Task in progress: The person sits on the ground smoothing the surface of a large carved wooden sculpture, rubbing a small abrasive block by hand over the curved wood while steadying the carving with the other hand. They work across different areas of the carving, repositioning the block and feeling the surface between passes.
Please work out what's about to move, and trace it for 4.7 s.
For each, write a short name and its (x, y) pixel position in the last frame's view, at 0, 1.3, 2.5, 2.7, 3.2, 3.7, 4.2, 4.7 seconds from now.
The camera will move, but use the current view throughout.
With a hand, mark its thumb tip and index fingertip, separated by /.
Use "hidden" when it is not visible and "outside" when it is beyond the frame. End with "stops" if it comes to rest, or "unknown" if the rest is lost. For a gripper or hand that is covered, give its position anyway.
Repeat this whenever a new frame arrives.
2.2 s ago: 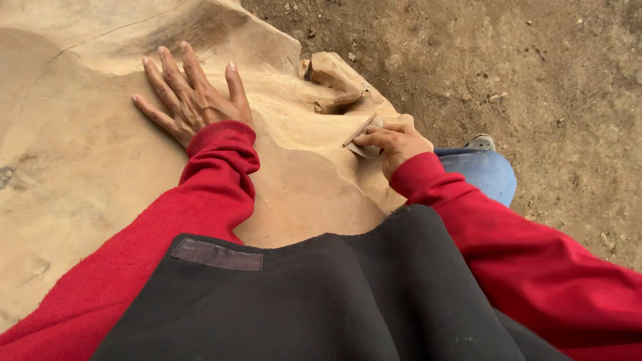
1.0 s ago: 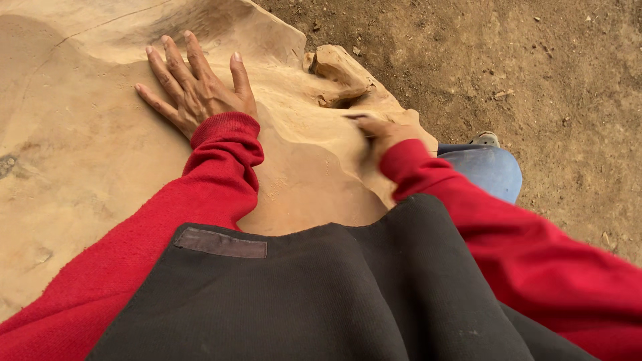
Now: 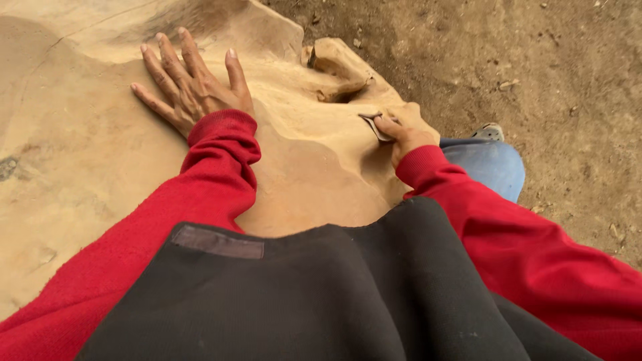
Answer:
folded piece of sandpaper: (376, 126) (361, 135) (340, 170) (358, 174) (360, 172) (345, 179) (355, 185) (338, 178)
right hand: (369, 146)/(355, 123) (365, 156)/(355, 133) (369, 188)/(354, 172) (374, 187)/(361, 180) (378, 182)/(370, 176) (361, 192)/(346, 175) (368, 198)/(354, 184) (362, 201)/(344, 173)

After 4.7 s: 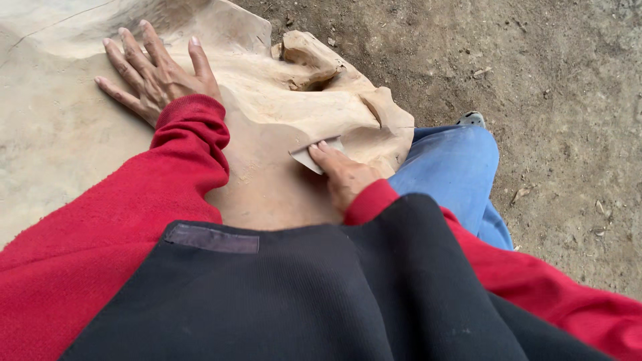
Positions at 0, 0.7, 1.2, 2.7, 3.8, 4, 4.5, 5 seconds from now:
folded piece of sandpaper: (314, 153) (316, 121) (406, 46) (365, 69) (369, 85) (345, 91) (374, 85) (332, 112)
left hand: (193, 41)/(140, 19) (193, 37)/(140, 15) (194, 37)/(141, 15) (201, 38)/(156, 15) stops
right hand: (340, 175)/(319, 148) (329, 123)/(322, 111) (401, 61)/(388, 53) (371, 66)/(370, 71) (379, 101)/(372, 94) (361, 101)/(344, 92) (377, 111)/(370, 95) (344, 133)/(330, 115)

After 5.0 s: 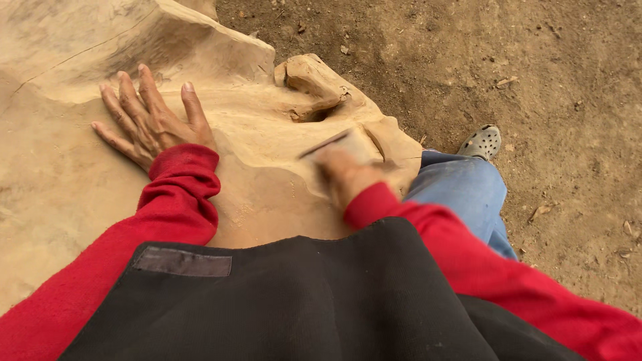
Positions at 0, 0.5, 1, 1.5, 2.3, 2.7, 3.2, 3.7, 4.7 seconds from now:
folded piece of sandpaper: (332, 147) (332, 134) (326, 122) (295, 118) (321, 143) (330, 157) (325, 221) (422, 263) (433, 276)
left hand: (188, 85)/(141, 64) (186, 85)/(137, 63) (187, 84)/(138, 63) (187, 83)/(139, 62) (188, 85)/(139, 62) (184, 84)/(134, 62) (179, 91)/(131, 69) (263, 127)/(198, 90) (412, 264)/(418, 246)
right hand: (344, 169)/(330, 150) (328, 184)/(306, 150) (328, 168)/(312, 135) (308, 136)/(279, 122) (311, 169)/(289, 155) (325, 182)/(315, 159) (349, 226)/(329, 216) (450, 248)/(432, 224) (463, 283)/(425, 247)

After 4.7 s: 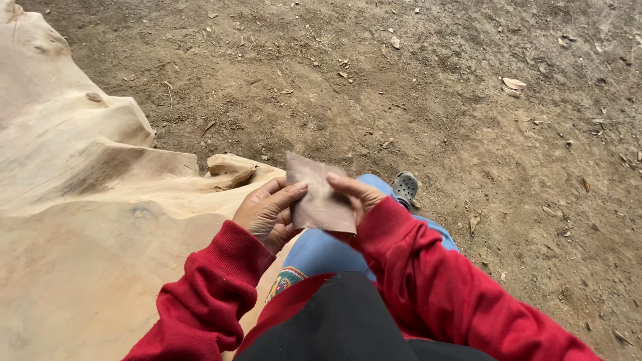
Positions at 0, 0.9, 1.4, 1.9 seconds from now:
folded piece of sandpaper: (320, 195) (344, 185) (331, 143) (292, 157)
left hand: (297, 185)/(303, 181) (229, 180)/(198, 170) (255, 179)/(225, 162) (256, 166)/(231, 154)
right hand: (331, 181)/(311, 182) (352, 183)/(343, 186) (338, 150)/(331, 149) (298, 158)/(295, 158)

